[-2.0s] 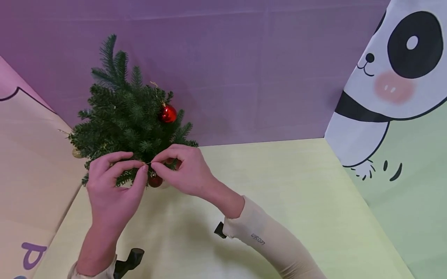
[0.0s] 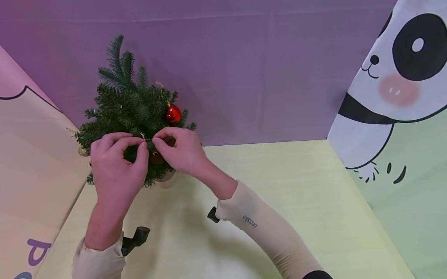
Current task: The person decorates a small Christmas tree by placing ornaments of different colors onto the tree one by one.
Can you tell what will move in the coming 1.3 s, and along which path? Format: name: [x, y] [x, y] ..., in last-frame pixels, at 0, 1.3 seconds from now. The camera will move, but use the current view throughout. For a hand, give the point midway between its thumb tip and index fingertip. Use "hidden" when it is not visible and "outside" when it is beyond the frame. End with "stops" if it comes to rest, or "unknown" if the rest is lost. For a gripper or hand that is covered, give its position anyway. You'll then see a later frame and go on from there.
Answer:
right hand: [150, 142] [161, 148]

